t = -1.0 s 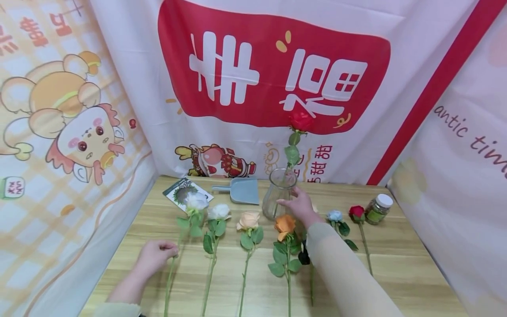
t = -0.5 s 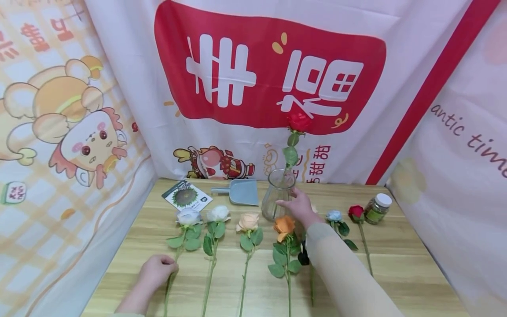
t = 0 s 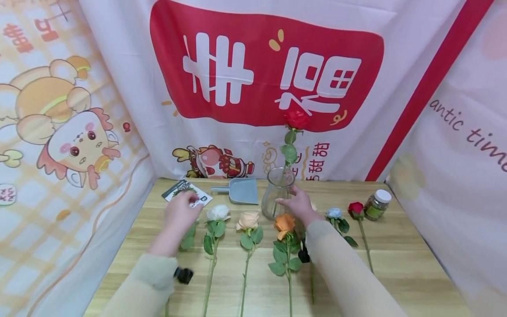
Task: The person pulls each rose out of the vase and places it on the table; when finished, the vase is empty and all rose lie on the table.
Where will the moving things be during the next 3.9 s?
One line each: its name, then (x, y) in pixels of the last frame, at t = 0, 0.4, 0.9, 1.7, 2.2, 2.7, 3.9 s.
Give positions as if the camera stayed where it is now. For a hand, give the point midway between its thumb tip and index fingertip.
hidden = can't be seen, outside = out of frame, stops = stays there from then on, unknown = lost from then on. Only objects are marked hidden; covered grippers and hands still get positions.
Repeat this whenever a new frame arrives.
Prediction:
large red rose: (289, 151) (289, 151) (289, 151) (273, 149) (229, 119) (159, 155) hidden
left hand: (199, 201) (256, 171) (281, 166) (272, 158) (234, 131) (164, 171) unknown

